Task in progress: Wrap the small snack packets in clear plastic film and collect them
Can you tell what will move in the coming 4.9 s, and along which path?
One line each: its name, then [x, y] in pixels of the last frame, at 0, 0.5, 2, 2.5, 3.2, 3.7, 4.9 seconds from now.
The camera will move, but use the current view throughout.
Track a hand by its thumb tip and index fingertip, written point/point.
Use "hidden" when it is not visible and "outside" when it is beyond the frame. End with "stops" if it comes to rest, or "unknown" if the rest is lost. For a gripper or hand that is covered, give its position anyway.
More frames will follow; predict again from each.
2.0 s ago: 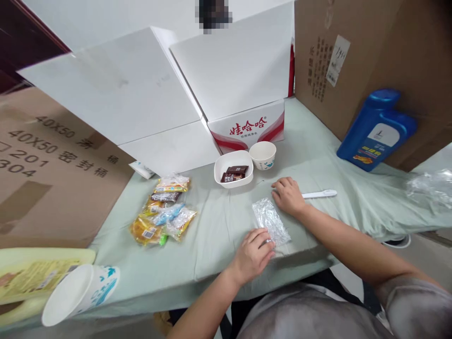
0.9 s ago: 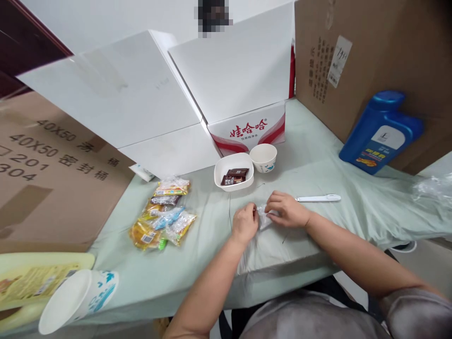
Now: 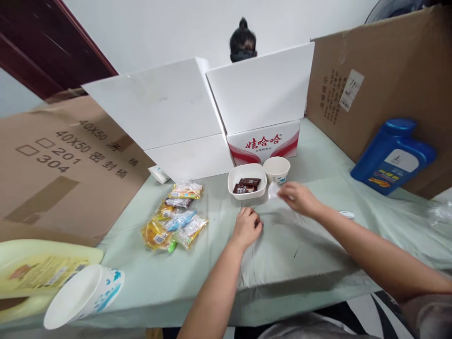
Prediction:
clear plastic film: [273, 191] [277, 165] hidden hidden hidden hidden hidden
clear plastic film: [191, 230] [191, 230] [266, 231] [264, 228] [253, 231] [264, 221] [254, 246]
yellow snack packet: [192, 231] [192, 231] [267, 232] [264, 230] [255, 231] [260, 221] [259, 228]
white pen-shaped cutter: [343, 214] [343, 214] [318, 216] [294, 231] [356, 238] stops
left hand: [260, 222]/[259, 224] [260, 220]/[260, 221] [257, 234]/[256, 221] [250, 234]/[253, 228] [239, 228]/[237, 225] [235, 228]/[236, 218] [253, 283]/[260, 286]
right hand: [279, 195]/[275, 196] [285, 164]/[277, 164] [312, 217]/[307, 212] [296, 230]/[287, 225] [267, 230]/[266, 226] [313, 214]/[310, 210] [278, 257]/[275, 249]

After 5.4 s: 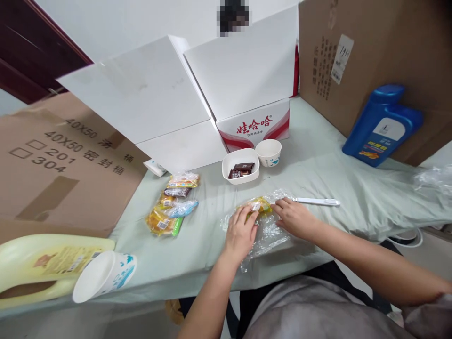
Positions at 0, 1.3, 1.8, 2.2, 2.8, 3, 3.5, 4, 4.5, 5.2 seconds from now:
clear plastic film: [261, 229] [258, 220] [266, 222] [266, 220] [269, 215] [269, 214] [270, 217] [268, 210] [262, 216] [264, 210]
yellow snack packet: [258, 206] [245, 161] stops
left hand: [254, 225]/[259, 213] [231, 219]/[228, 208] [236, 257]/[243, 254] [228, 227]/[230, 224] [234, 211]/[235, 210] [234, 211]/[235, 210] [233, 212]/[234, 209] [235, 211]/[236, 210] [234, 212]/[235, 209] [234, 211]/[233, 208]
right hand: [278, 221]/[273, 209] [280, 221]/[281, 198] [309, 243]/[294, 231] [304, 222]/[296, 223] [298, 200]/[299, 197] [292, 192]/[291, 189] [274, 204]/[273, 203] [287, 176]/[283, 175] [261, 216]/[247, 205] [278, 191]/[277, 193]

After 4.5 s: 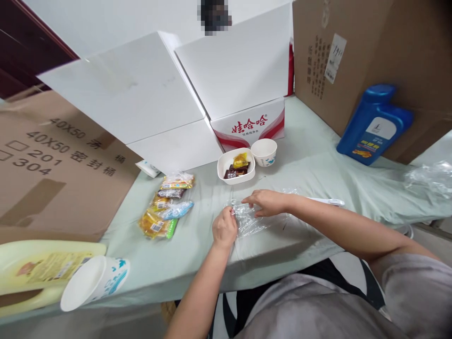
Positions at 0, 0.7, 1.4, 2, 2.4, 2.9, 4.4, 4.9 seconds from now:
clear plastic film: [258, 216] [260, 210] [251, 208] [263, 208] [261, 210] [263, 209] [254, 214] [254, 215]
left hand: [230, 212]/[231, 209] [229, 212]/[229, 208] [220, 208]/[219, 208] [265, 227]/[265, 206] [263, 227]/[264, 206] [261, 229]/[263, 207] [267, 204]/[272, 202] [266, 204]/[273, 200]
right hand: [257, 216]/[242, 205] [274, 190]/[273, 193] [274, 195]/[277, 194] [284, 193]/[284, 194] [273, 223]/[267, 205] [297, 221]/[291, 212] [287, 206]/[287, 209] [283, 203]/[281, 201]

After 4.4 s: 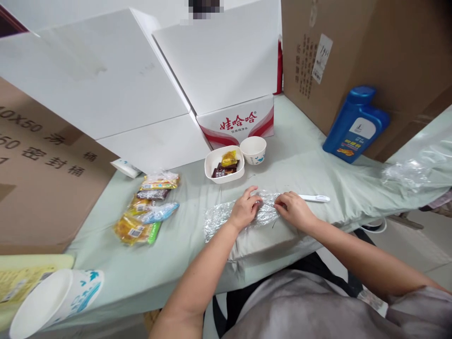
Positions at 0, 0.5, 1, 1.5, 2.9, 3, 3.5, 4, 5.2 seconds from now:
left hand: [257, 203]/[262, 201] [256, 203]/[263, 199] [257, 204]/[264, 199] [258, 204]/[266, 198] [263, 208]/[268, 196] [265, 210]/[268, 196] [263, 210]/[264, 199] [221, 226]/[223, 223] [205, 214]/[201, 212]
right hand: [277, 204]/[277, 207] [273, 201]/[271, 199] [271, 196]/[271, 196] [269, 198]/[268, 197] [284, 219]/[287, 214] [284, 222]/[285, 220] [271, 240]/[263, 212] [279, 237]/[271, 219] [276, 201]/[279, 200]

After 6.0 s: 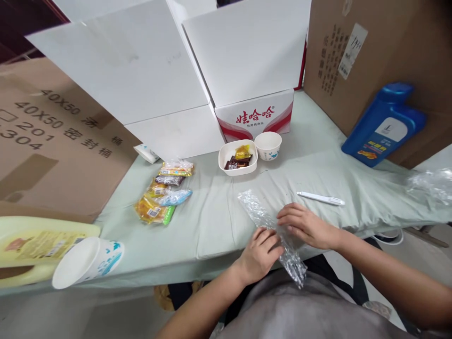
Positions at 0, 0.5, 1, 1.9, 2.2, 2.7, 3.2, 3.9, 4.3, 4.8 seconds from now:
clear plastic film: [272, 235] [264, 206] [267, 200] [269, 207] [269, 203] [273, 199] [266, 198] [273, 124] hidden hidden
left hand: [279, 254]/[285, 249] [259, 204]/[258, 212] [262, 202]/[259, 201] [267, 209]/[273, 200] [260, 208]/[268, 200] [266, 209]/[273, 207] [265, 209]/[268, 208] [262, 210]/[267, 208] [264, 209]/[269, 207] [190, 176]/[196, 167]
right hand: [289, 228]/[279, 226] [274, 228]/[270, 221] [270, 229]/[265, 212] [273, 214]/[272, 214] [270, 191]/[273, 192] [276, 187]/[276, 187] [272, 208]/[264, 200] [277, 133]/[271, 130] [266, 147]/[267, 148] [308, 197]/[302, 190]

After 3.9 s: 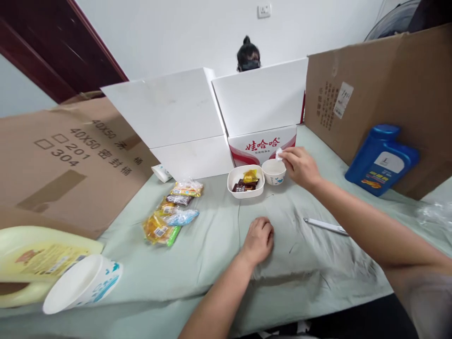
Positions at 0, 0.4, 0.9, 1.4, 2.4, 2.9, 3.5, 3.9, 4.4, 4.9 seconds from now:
clear plastic film: [187, 188] [187, 188] [190, 189] [226, 189] [276, 237] [274, 234] [282, 231] [279, 239] [277, 242] [270, 239]
bunch of yellow snack sticks: [187, 190] [187, 190] [190, 190] [227, 192] [284, 239] [289, 237] [291, 240] [291, 240] [287, 242] [282, 237]
left hand: [268, 235]/[274, 234] [271, 235]/[275, 233] [200, 196]/[206, 188] [226, 203]/[226, 194] [265, 235]/[263, 219] [234, 221]/[233, 216] [257, 235]/[261, 232] [269, 279]/[272, 281] [279, 262]/[280, 234] [275, 252]/[277, 224]
right hand: [283, 161]/[278, 158] [273, 173]/[274, 173] [315, 224]/[309, 217] [311, 214]/[302, 211] [292, 226]/[288, 216] [301, 215]/[296, 215] [315, 202]/[312, 201] [299, 227]/[293, 223] [298, 267]/[288, 252] [290, 264]/[292, 271]

